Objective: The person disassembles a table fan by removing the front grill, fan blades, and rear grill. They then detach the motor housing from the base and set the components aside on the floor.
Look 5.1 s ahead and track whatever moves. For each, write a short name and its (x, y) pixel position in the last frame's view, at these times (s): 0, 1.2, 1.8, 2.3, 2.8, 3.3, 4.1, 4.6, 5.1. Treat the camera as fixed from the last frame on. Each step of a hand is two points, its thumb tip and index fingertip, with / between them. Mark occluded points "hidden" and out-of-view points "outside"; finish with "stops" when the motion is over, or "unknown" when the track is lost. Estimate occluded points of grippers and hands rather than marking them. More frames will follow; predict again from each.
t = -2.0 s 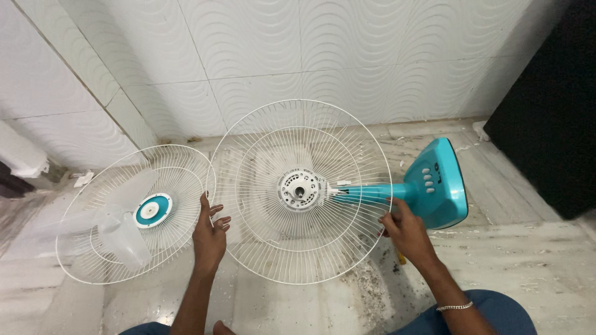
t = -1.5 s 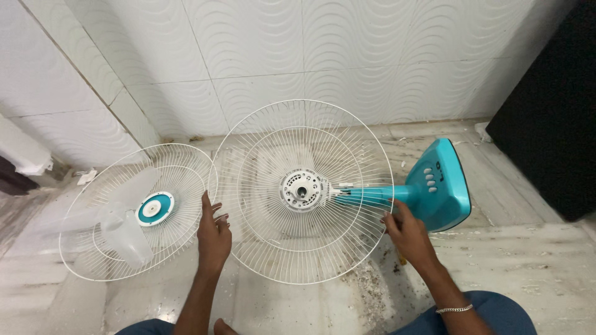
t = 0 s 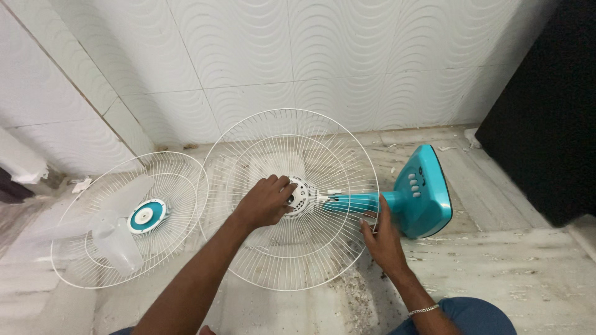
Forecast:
left hand: (289, 212)/(295, 187) (287, 215)/(295, 188) (291, 212)/(287, 194) (305, 205)/(283, 197) (289, 215)/(302, 188) (293, 208)/(291, 189) (290, 216)/(297, 186) (296, 205)/(293, 193) (302, 194)/(281, 191)

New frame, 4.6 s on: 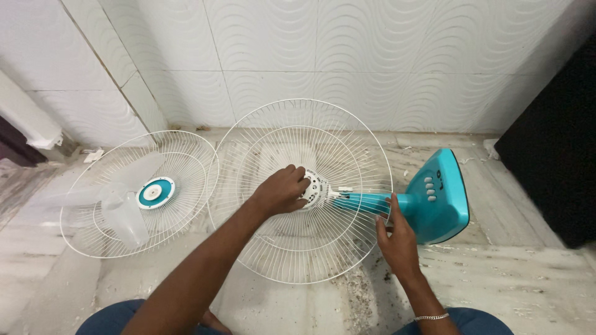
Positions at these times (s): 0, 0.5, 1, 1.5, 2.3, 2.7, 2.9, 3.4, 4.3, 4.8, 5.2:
left hand: (304, 200)/(302, 187) (312, 189)/(290, 185) (296, 212)/(308, 182) (302, 206)/(300, 186) (297, 205)/(305, 178) (298, 209)/(298, 186) (306, 210)/(294, 189) (311, 205)/(294, 181) (313, 194)/(291, 191) (307, 206)/(302, 180) (304, 203)/(302, 187)

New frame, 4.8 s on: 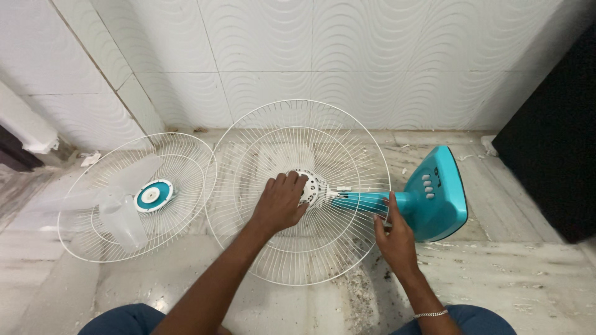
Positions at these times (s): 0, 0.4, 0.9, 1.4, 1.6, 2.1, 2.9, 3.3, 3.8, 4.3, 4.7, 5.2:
left hand: (305, 205)/(299, 179) (302, 202)/(299, 186) (308, 187)/(290, 186) (291, 210)/(306, 184) (294, 203)/(308, 189) (306, 200)/(302, 186) (296, 208)/(309, 180) (300, 203)/(304, 186) (314, 195)/(290, 180) (300, 204)/(303, 183) (299, 203)/(300, 185) (312, 195)/(291, 186)

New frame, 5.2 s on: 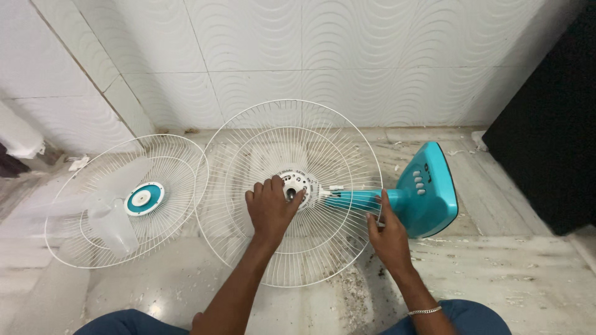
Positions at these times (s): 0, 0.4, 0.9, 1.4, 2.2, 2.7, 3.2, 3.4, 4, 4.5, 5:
left hand: (303, 195)/(282, 186) (289, 204)/(297, 183) (303, 198)/(283, 189) (303, 199)/(277, 188) (302, 194)/(279, 194) (298, 208)/(286, 185) (294, 209)/(282, 193) (300, 205)/(282, 197) (296, 205)/(281, 181) (288, 199)/(296, 176) (290, 199)/(299, 177)

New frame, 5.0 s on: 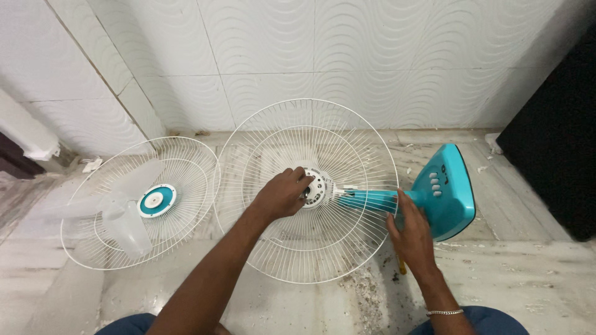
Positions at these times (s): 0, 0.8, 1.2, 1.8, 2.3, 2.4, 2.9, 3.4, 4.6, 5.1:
left hand: (303, 201)/(312, 179) (305, 207)/(308, 182) (306, 203)/(301, 187) (304, 211)/(308, 181) (305, 205)/(299, 188) (309, 204)/(296, 188) (315, 200)/(294, 187) (311, 202)/(299, 189) (314, 198)/(297, 183) (316, 211)/(297, 184)
right hand: (388, 214)/(400, 188) (382, 220)/(399, 188) stops

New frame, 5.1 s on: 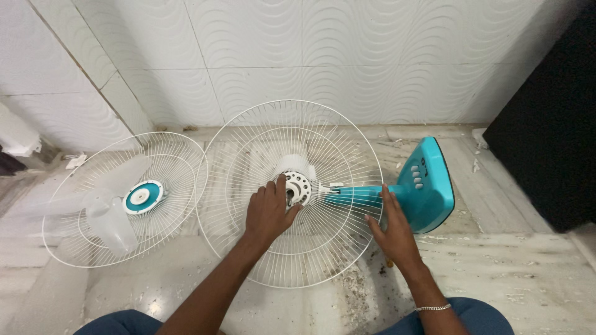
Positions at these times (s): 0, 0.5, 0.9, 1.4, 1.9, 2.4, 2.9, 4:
white plastic lock nut: (292, 193) (290, 204) (292, 200) (290, 204) (283, 214) (253, 204) (238, 202) (288, 220)
left hand: (301, 206)/(281, 179) (300, 214)/(286, 192) (300, 209)/(288, 188) (298, 212)/(287, 194) (293, 218)/(280, 202) (256, 211)/(247, 195) (225, 204)/(231, 192) (272, 221)/(280, 210)
right hand: (365, 217)/(384, 184) (371, 214)/(388, 187) (377, 211)/(382, 195) (376, 214)/(379, 201) (375, 216)/(378, 202) (369, 214)/(378, 203) (372, 219)/(391, 196) (291, 241)/(289, 220)

